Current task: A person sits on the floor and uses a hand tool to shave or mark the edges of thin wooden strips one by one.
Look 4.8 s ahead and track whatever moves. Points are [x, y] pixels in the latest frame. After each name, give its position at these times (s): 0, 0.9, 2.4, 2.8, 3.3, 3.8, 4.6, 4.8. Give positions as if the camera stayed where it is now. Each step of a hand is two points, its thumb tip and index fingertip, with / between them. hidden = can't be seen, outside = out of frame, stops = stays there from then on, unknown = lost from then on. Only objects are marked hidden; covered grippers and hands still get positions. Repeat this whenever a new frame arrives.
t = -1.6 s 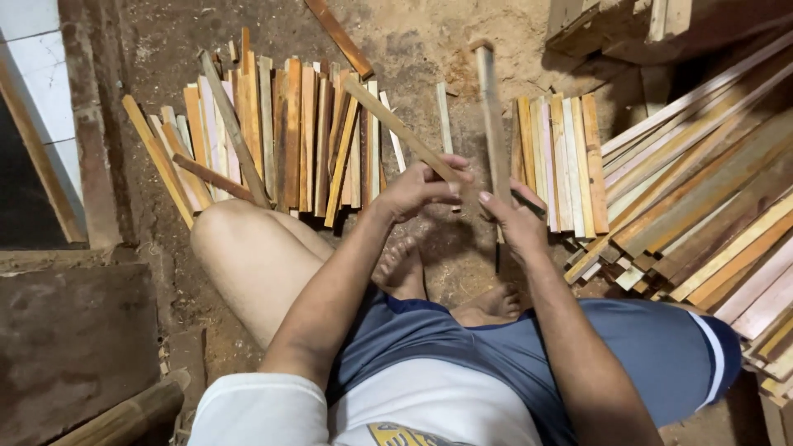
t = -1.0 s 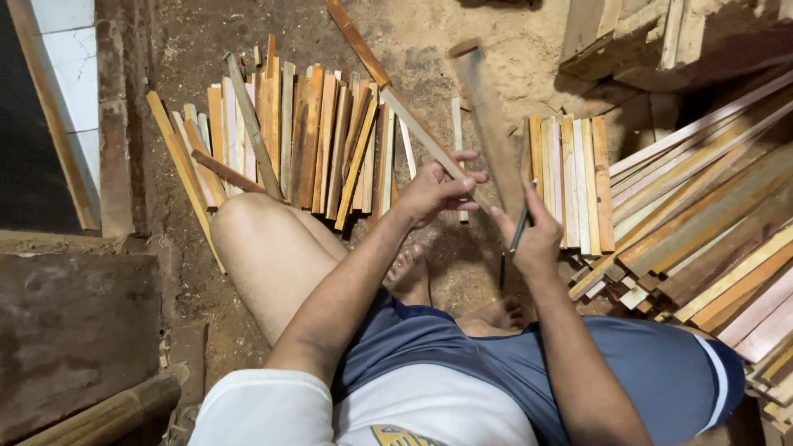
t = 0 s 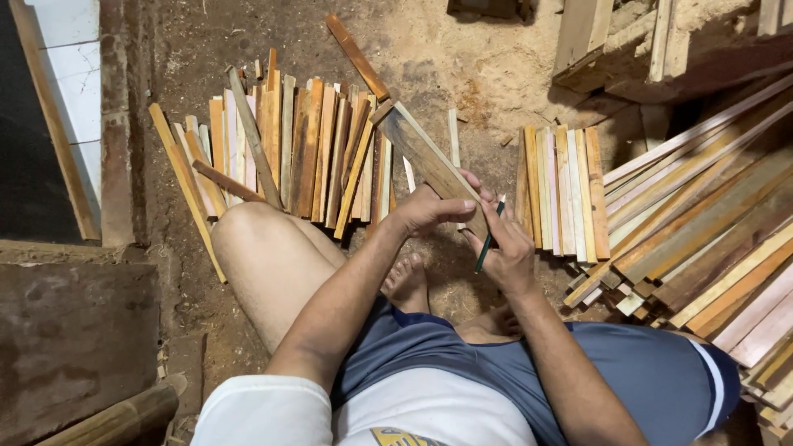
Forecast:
flat wooden marking template with end stop: [428, 165] [455, 188] [472, 205] [428, 160] [534, 153] [616, 147] [482, 195] [484, 191]
green pencil: [489, 237] [514, 210] [530, 191] [534, 232] [543, 219] [601, 205] [492, 237] [495, 233]
pale greenish wooden strip: [440, 157] [465, 172] hidden [446, 152] [529, 136] [577, 189] stops
left hand: [479, 203]/[480, 179] [492, 242]/[498, 219] [488, 255]/[497, 230] [472, 197]/[475, 170] [512, 210]/[503, 187] [473, 234]/[472, 218] [419, 222]/[414, 222] [431, 222]/[428, 209]
right hand: [466, 231]/[483, 203] [490, 182]/[472, 181] [513, 150]/[493, 145] [509, 203]/[492, 223] [521, 208]/[542, 191] [583, 188]/[616, 183] [470, 239]/[490, 222] [473, 235]/[497, 218]

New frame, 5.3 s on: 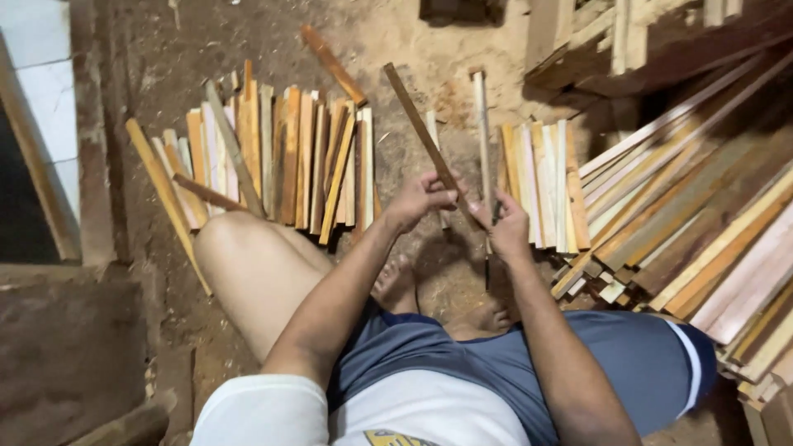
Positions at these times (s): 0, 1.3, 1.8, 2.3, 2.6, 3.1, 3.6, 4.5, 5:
flat wooden marking template with end stop: [483, 149] [410, 165] [408, 162] [408, 161] [409, 159] [409, 160] [409, 158] [429, 178] [393, 156]
green pencil: [498, 211] [469, 224] [472, 224] [471, 226] [471, 226] [470, 228] [468, 230] [504, 214] [512, 226]
cream and tan wooden strip: [428, 139] [419, 151] [412, 146] [414, 147] [416, 148] [417, 150] [417, 149] [442, 164] [406, 145]
left hand: [455, 196]/[456, 173] [471, 213]/[469, 184] [471, 200]/[468, 176] [465, 201]/[463, 178] [464, 202]/[463, 177] [460, 201]/[465, 173] [460, 198]/[464, 177] [470, 231]/[471, 211] [443, 193]/[445, 169]
right hand: [473, 207]/[492, 190] [452, 223]/[465, 200] [452, 225]/[467, 199] [455, 225]/[466, 202] [455, 226]/[467, 201] [454, 228]/[466, 204] [454, 228]/[466, 205] [478, 195]/[465, 202] [481, 208]/[471, 206]

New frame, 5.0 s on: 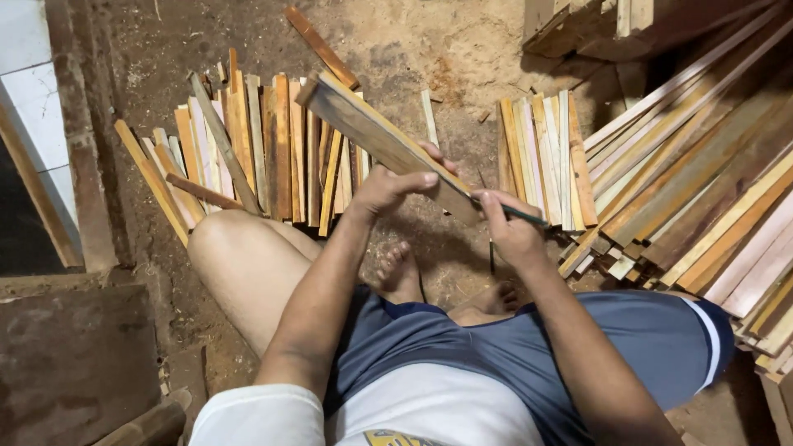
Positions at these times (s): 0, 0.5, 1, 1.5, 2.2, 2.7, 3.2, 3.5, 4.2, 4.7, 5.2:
flat wooden marking template with end stop: [384, 145] [383, 140] [442, 177] [427, 147] [605, 144] [468, 154] [466, 157] [453, 138] [455, 127] [394, 159] [393, 157]
green pencil: [513, 212] [535, 210] [504, 172] [485, 210] [591, 199] [495, 209] [493, 213] [485, 208] [496, 210] [466, 217] [466, 218]
cream and tan wooden strip: [396, 133] [398, 133] [443, 141] [435, 136] [577, 164] stops
orange and white wooden strip: [331, 176] [331, 176] [331, 176] [331, 176] [331, 176] [331, 176] [344, 157] [379, 125] [403, 154] stops
left hand: [439, 182]/[440, 156] [431, 173]/[429, 145] [482, 230]/[487, 202] [468, 178]/[461, 162] [475, 222]/[473, 204] [374, 192]/[366, 190] [360, 185]/[355, 188] [434, 199]/[433, 177] [439, 185]/[439, 164] [452, 193]/[448, 166] [444, 193]/[443, 168]
right hand: [481, 194]/[470, 193] [508, 197]/[499, 203] [475, 148]/[458, 170] [459, 223]/[479, 184] [585, 202]/[605, 188] [468, 207]/[491, 190] [462, 208]/[488, 193] [449, 203]/[468, 186] [455, 207]/[482, 181] [443, 216]/[456, 192] [445, 219]/[459, 196]

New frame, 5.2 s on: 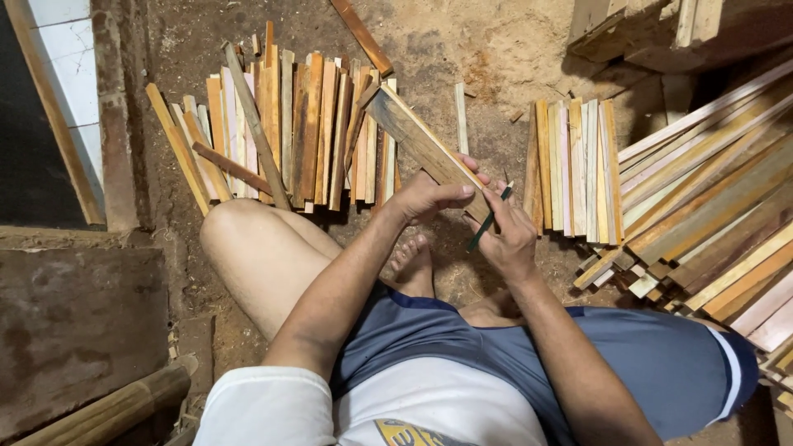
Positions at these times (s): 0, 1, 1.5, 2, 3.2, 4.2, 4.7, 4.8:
flat wooden marking template with end stop: [423, 146] [460, 180] [465, 182] [449, 163] [415, 144] [429, 151] [434, 163] [441, 167]
green pencil: [489, 217] [521, 181] [526, 182] [523, 202] [528, 210] [490, 228] [537, 217] [545, 209]
orange and white wooden strip: [435, 139] [470, 145] [477, 153] [460, 145] [430, 138] [442, 147] [450, 163] [459, 167]
left hand: [473, 190]/[473, 163] [485, 238]/[493, 220] [492, 243]/[502, 216] [486, 220]/[491, 193] [472, 197]/[473, 164] [471, 195]/[473, 167] [475, 204]/[477, 173] [487, 218]/[490, 181]
right hand: [467, 215]/[485, 193] [503, 139]/[478, 132] [515, 146]/[491, 140] [500, 167]/[481, 171] [499, 182]/[483, 192] [463, 224]/[482, 192] [527, 189]/[521, 168] [538, 174]/[516, 162]

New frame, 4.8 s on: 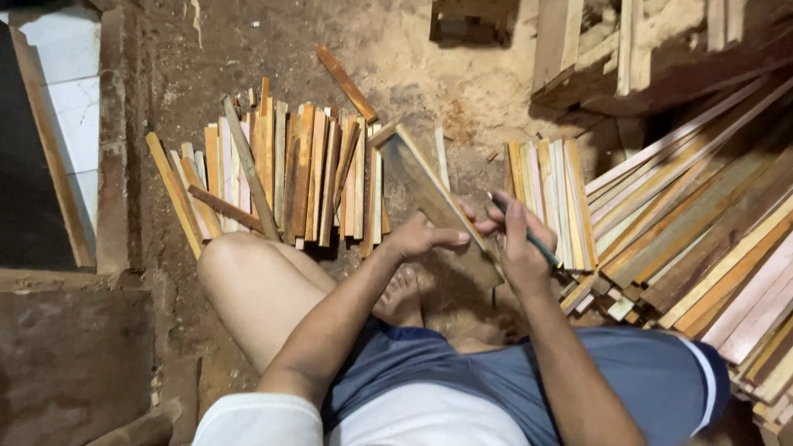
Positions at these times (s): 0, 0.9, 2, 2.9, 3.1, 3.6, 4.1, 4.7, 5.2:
flat wooden marking template with end stop: [430, 198] [423, 179] [611, 170] [489, 171] [471, 159] [475, 161] [466, 154] [441, 167] [413, 184]
green pencil: [525, 232] [516, 246] [599, 227] [516, 227] [503, 225] [514, 236] [510, 237] [490, 251] [473, 248]
orange and white wooden strip: [446, 196] [437, 175] hidden [590, 197] stops
yellow-orange wooden strip: [302, 170] [302, 170] [302, 170] [348, 146] [413, 153] [415, 177] [422, 178] [416, 167] [420, 173]
left hand: [474, 243]/[475, 210] [472, 221]/[471, 197] [437, 226]/[431, 215] [362, 178]/[356, 177] [442, 205]/[440, 178] [442, 202]/[442, 180] [448, 210]/[448, 193] [466, 218]/[465, 198] [459, 219]/[459, 195]
right hand: [516, 200]/[497, 191] [477, 225]/[487, 207] [591, 225]/[616, 215] [485, 222]/[510, 208] [465, 216]/[483, 206] [470, 232]/[493, 211] [474, 235]/[496, 205] [468, 237]/[487, 210] [451, 245]/[465, 220]

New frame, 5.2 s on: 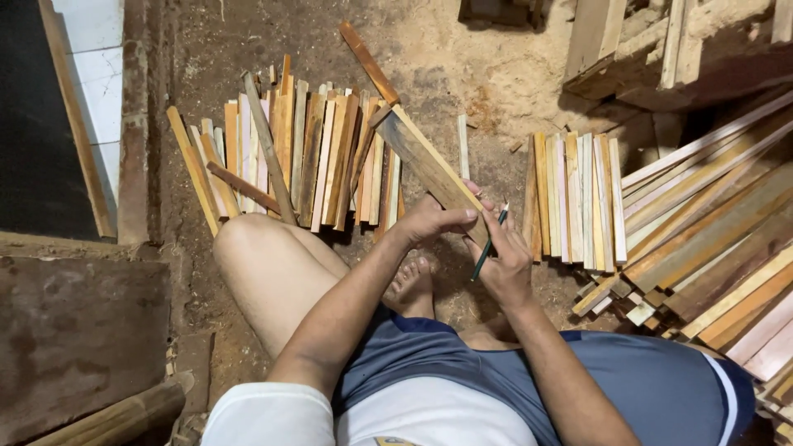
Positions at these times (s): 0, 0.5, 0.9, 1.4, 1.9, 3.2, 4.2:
flat wooden marking template with end stop: [431, 173] [454, 183] [450, 190] [445, 187] [415, 166] [618, 168] [483, 169]
green pencil: [489, 243] [539, 210] [515, 215] [523, 221] [535, 239] [611, 229] [510, 232]
yellow-orange wooden strip: [440, 164] [467, 175] [458, 164] [456, 167] [429, 160] hidden [623, 203]
left hand: [477, 213]/[478, 188] [487, 239]/[492, 214] [490, 246]/[495, 226] [482, 235]/[488, 210] [455, 203]/[457, 174] [422, 202]/[408, 174] [441, 202]/[432, 185]
right hand: [466, 238]/[483, 214] [531, 179]/[513, 170] [490, 179]/[470, 198] [485, 185]/[468, 210] [511, 215]/[494, 225] [599, 225]/[626, 212] [467, 224]/[490, 209]

